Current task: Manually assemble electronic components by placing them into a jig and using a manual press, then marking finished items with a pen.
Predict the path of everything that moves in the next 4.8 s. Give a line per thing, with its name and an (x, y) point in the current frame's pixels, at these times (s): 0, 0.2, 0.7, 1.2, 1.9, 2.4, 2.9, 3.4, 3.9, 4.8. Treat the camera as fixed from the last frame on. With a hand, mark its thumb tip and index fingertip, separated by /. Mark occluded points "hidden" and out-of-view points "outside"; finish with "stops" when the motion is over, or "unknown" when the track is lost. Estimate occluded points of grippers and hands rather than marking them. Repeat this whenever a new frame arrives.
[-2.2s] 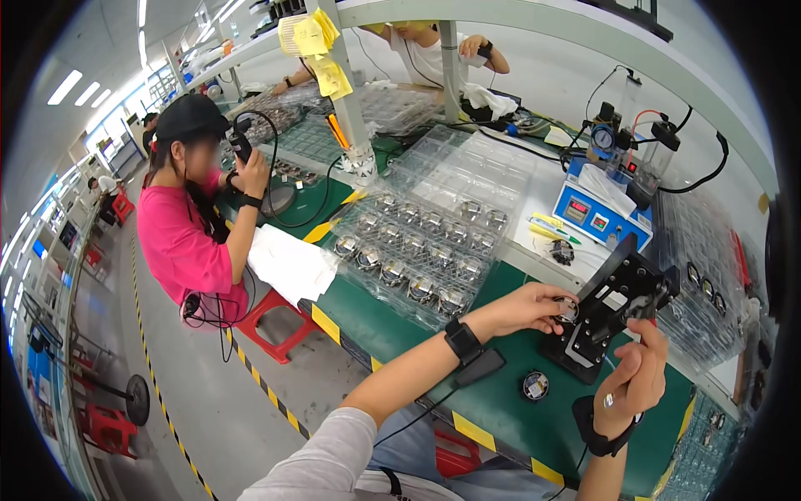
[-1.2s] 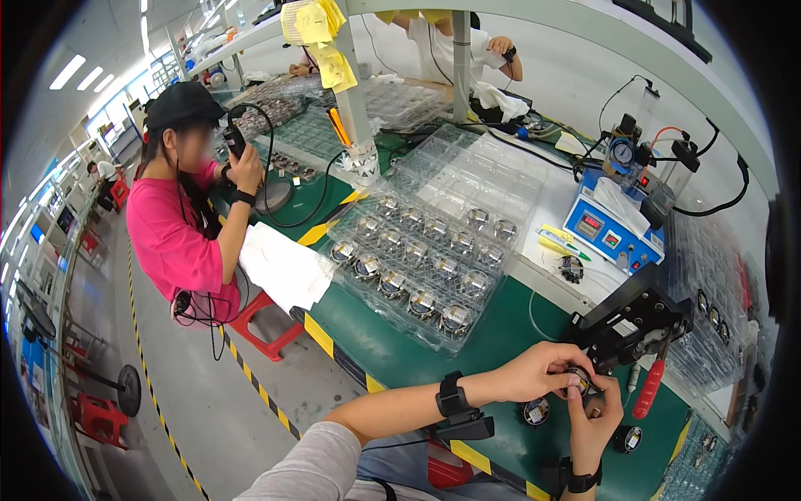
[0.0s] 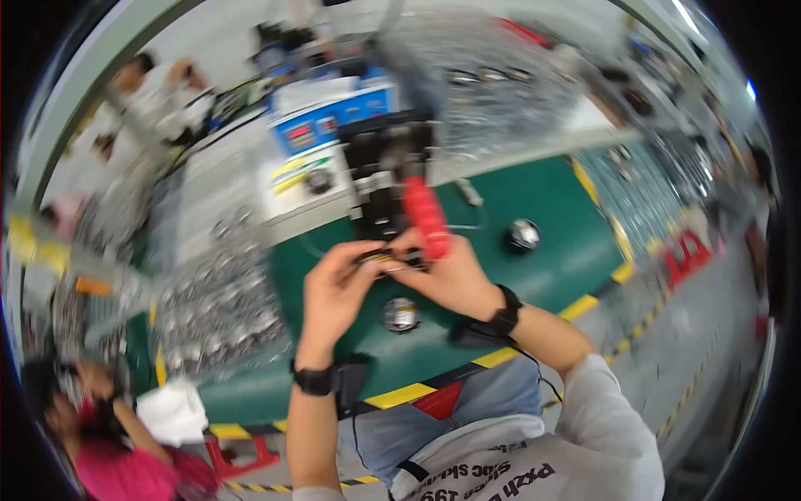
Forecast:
round black watch case: (379, 259) (419, 270) (529, 233) (530, 233) (534, 223) (527, 229) (530, 243) stops
metal tweezers: hidden hidden (549, 212) (548, 214) (533, 222) (523, 228) (512, 250) (407, 287) (415, 303) (409, 282)
left hand: (377, 265)/(378, 246) (372, 270)/(379, 253) (350, 253)/(359, 247) (350, 254)/(359, 247) (346, 246)/(355, 240) (356, 256)/(366, 252) (387, 316)/(390, 299) (391, 325)/(394, 303) (391, 328)/(391, 312) (389, 280)/(387, 279)
right hand: (394, 270)/(400, 250) (442, 272)/(448, 245) (542, 225)/(547, 223) (540, 225)/(546, 210) (542, 243)/(529, 211) (532, 254)/(523, 221) (515, 279)/(508, 237) (416, 299)/(419, 302) (427, 307)/(421, 301) (427, 285)/(414, 281)

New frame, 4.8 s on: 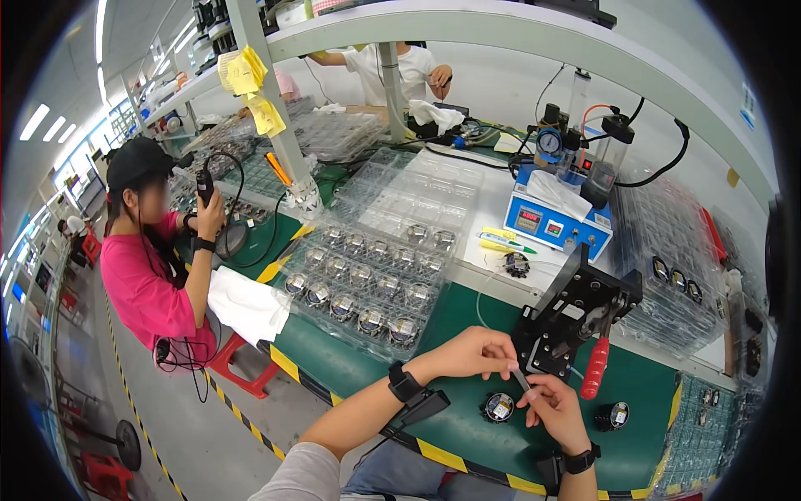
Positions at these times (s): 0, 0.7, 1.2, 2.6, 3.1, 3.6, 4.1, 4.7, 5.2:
metal tweezers: (522, 381) (520, 370) (518, 369) (507, 373) (507, 372) (506, 370) (508, 375) (509, 376) (508, 368)
left hand: (513, 368)/(511, 367) (509, 333)/(513, 345) (509, 334)/(504, 345) (509, 336)/(511, 332) (505, 338)/(507, 326) (503, 334)/(506, 324) (508, 345)/(509, 337) (516, 358)/(505, 363) (515, 381)/(509, 369)

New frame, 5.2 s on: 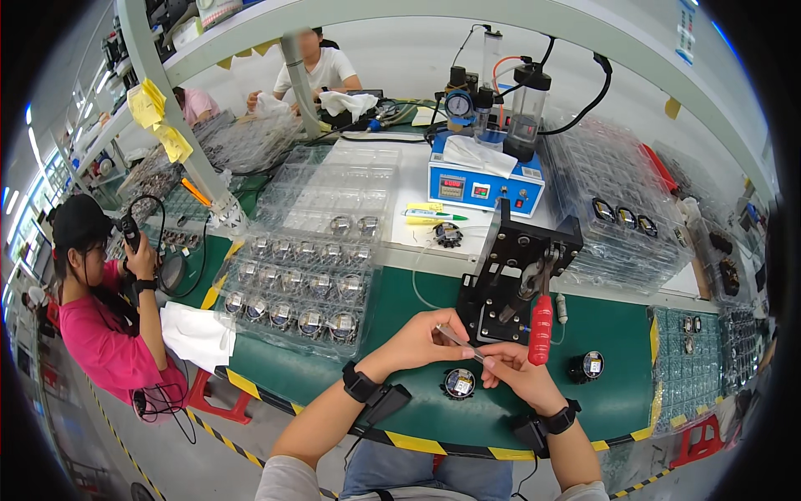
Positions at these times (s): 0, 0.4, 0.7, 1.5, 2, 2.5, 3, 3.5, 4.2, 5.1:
metal tweezers: (459, 342) (458, 352) (460, 353) (466, 357) (470, 365) (479, 363) (492, 363) (500, 367) (498, 372) (501, 361)
left hand: (469, 354)/(461, 343) (468, 366)/(465, 350) (469, 367)/(467, 353) (475, 370)/(480, 357) (484, 375)/(484, 363) (487, 370)/(485, 361) (487, 372)/(488, 359) (488, 379)/(501, 354) (486, 393)/(504, 357) (482, 378)/(499, 352)
right hand: (486, 363)/(477, 355) (485, 369)/(478, 356) (484, 369)/(481, 351) (487, 368)/(491, 352) (493, 366)/(484, 376) (499, 358)/(487, 371) (496, 360)/(481, 376) (493, 362)/(488, 375) (498, 362)/(485, 367) (502, 350)/(491, 362)

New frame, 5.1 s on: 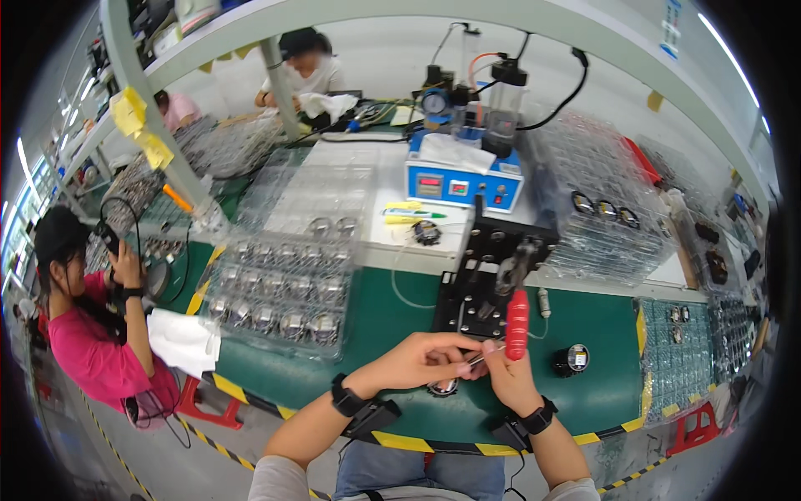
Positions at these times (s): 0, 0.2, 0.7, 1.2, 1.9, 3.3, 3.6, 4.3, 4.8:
round black watch case: (442, 386) (442, 386) (445, 381) (443, 381) (445, 382) (437, 325) (450, 320) hidden hidden
metal tweezers: (483, 357) (469, 362) (513, 370) (490, 358) (482, 365) (495, 368) stops
red-handled press lever: (517, 324) (517, 324) (517, 324) (517, 324) (517, 324) (538, 228) (526, 174) (521, 180) (520, 246)
left hand: (464, 375)/(480, 348) (448, 359)/(460, 335) (431, 373)/(439, 342) (424, 392)/(449, 366) (431, 400)/(454, 370) (433, 342)/(431, 304) (460, 336)/(453, 301) (483, 330)/(465, 307) (439, 327)/(448, 311)
right hand: (484, 346)/(474, 358) (492, 334)/(474, 359) (500, 339)/(502, 370) (479, 370)/(503, 379) (474, 374)/(493, 369) (490, 141)/(505, 187) (498, 96)/(491, 123) (498, 98)/(481, 124) (464, 333)/(476, 318)

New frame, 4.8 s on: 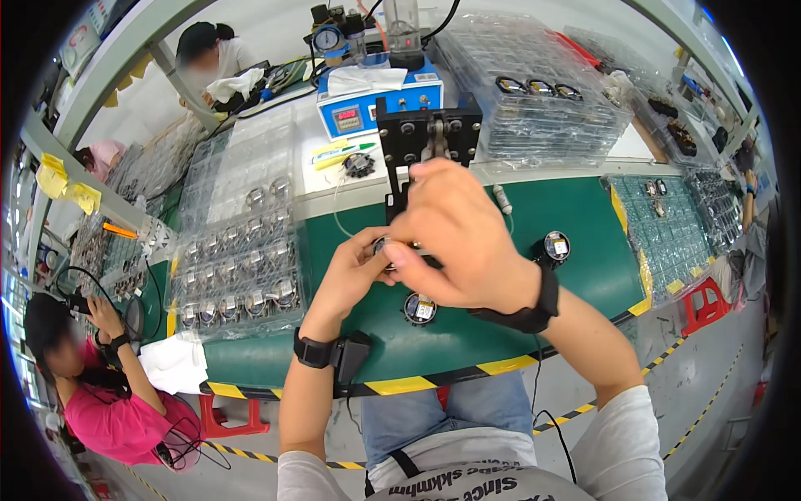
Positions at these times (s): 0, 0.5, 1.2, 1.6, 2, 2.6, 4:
round black watch case: (386, 250) (430, 273) (430, 271) (428, 270) (484, 278) (554, 242) hidden
red-handled press lever: (437, 134) (453, 211) stops
left hand: (394, 253)/(399, 235) (431, 278)/(435, 261) (434, 272)/(431, 258) (431, 271)/(427, 253) (433, 285)/(430, 256) (418, 271)/(416, 253) (397, 293)/(402, 277)
right hand: (399, 243)/(406, 222) (443, 284)/(448, 262) (446, 276)/(450, 264) (437, 296)/(439, 258) (493, 295)/(486, 254) (560, 264)/(551, 230) (515, 297)/(494, 247)

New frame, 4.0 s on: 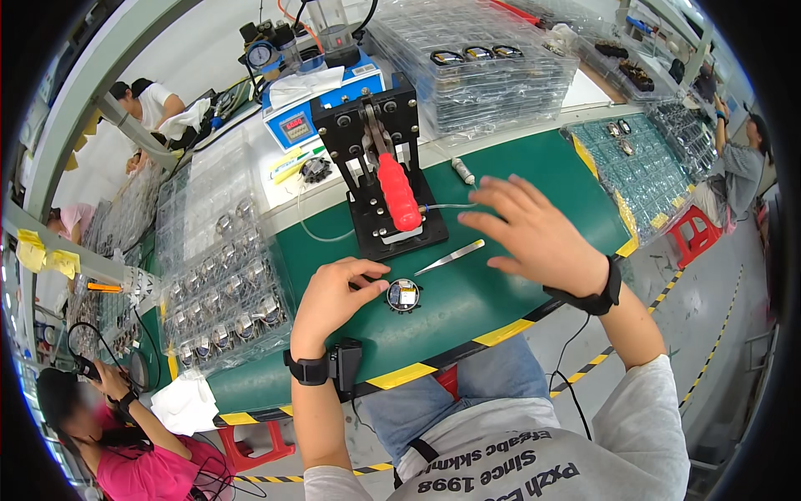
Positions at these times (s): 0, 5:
left hand: (381, 285)/(383, 268) (405, 322)/(403, 280)

